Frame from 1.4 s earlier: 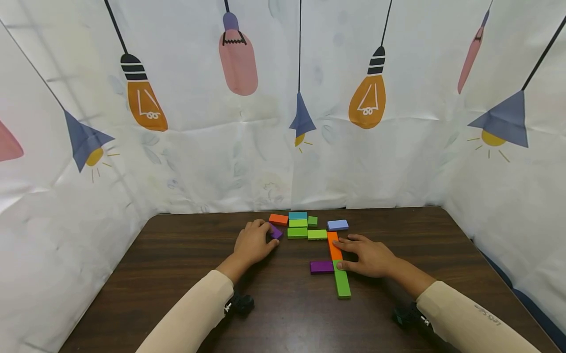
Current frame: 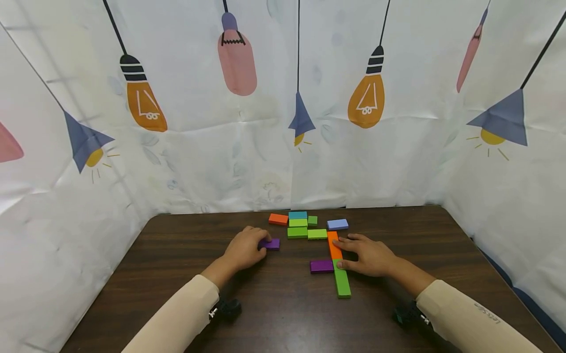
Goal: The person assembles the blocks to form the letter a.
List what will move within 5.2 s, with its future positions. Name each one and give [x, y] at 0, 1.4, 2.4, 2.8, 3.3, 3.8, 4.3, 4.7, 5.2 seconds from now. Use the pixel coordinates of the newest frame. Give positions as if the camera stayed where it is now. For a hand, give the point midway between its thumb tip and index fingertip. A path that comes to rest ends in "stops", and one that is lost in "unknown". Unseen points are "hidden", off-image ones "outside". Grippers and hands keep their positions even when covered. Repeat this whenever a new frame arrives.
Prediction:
violet rectangular block: [270, 244] [288, 261] [299, 267] stops
left hand: [259, 247] [278, 266] [289, 273] [290, 273] [288, 266] [274, 241] [269, 232] stops

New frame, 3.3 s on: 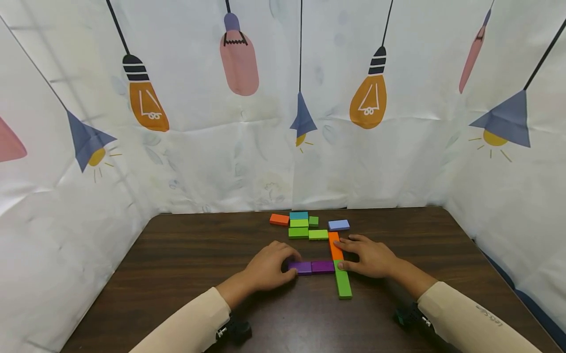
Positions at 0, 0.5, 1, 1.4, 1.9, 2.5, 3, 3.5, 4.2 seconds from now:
red-orange rectangular block: [279, 220] [279, 220] [279, 220] [281, 219] [277, 225] [274, 233] [272, 241] [275, 255] [278, 273]
left hand: [289, 267] [275, 242] [270, 232] [272, 231] [269, 233] [266, 236] [265, 244] [266, 259] [269, 278]

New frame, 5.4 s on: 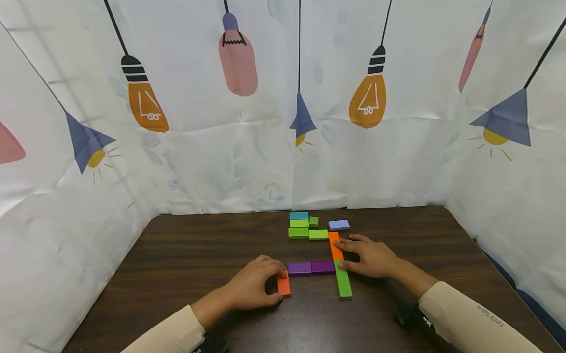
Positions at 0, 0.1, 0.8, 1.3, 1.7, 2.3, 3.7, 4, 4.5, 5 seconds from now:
lime green rectangular block: [299, 224] [299, 224] [299, 224] [299, 224] [299, 224] [288, 223] [269, 232] [271, 236] [276, 255] [282, 269]
left hand: [274, 291] [274, 291] [277, 259] [286, 241] [292, 237] [281, 235] [261, 234] [262, 241] [267, 263] [272, 279]

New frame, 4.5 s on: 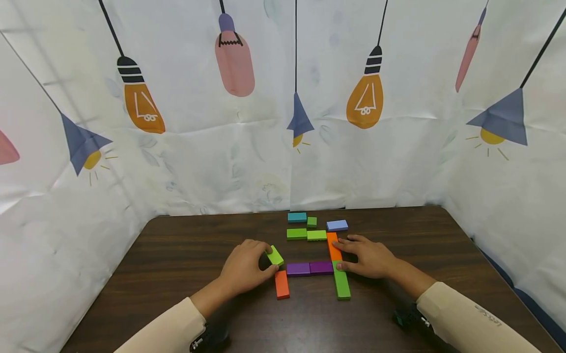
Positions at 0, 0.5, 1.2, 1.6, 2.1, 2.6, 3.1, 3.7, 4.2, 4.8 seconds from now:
lime green rectangular block: [274, 256] [280, 270] [286, 292] [290, 304] [290, 313] [292, 314] [294, 310] stops
left hand: [265, 264] [270, 280] [278, 304] [281, 317] [281, 325] [278, 321] [279, 315] [279, 315] [280, 318] [279, 322]

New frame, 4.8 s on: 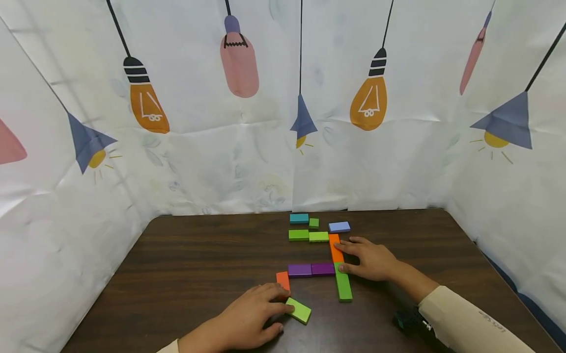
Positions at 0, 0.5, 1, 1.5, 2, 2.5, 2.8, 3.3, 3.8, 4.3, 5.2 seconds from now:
light blue rectangular block: [340, 227] [340, 227] [340, 227] [340, 227] [346, 229] [345, 229] [342, 235] [336, 250] [332, 264] [328, 281] [325, 305]
right hand: [329, 259] [331, 249] [335, 233] [336, 231] [341, 232] [340, 233] [339, 239] [333, 253] [329, 270] [326, 286] [322, 311]

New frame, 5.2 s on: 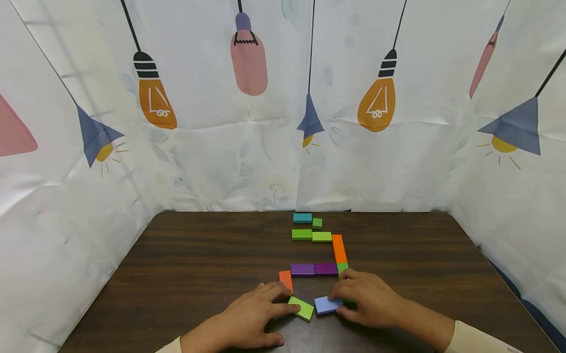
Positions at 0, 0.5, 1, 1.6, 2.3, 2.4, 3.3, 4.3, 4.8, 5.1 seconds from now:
small green square block: [317, 224] [317, 224] [317, 224] [317, 224] [317, 224] [317, 224] [317, 223] [338, 220] [350, 224] [352, 230]
right hand: [325, 311] [325, 317] [324, 321] [326, 299] [322, 252] [321, 246] [310, 230] [333, 226] [345, 228] [347, 234]

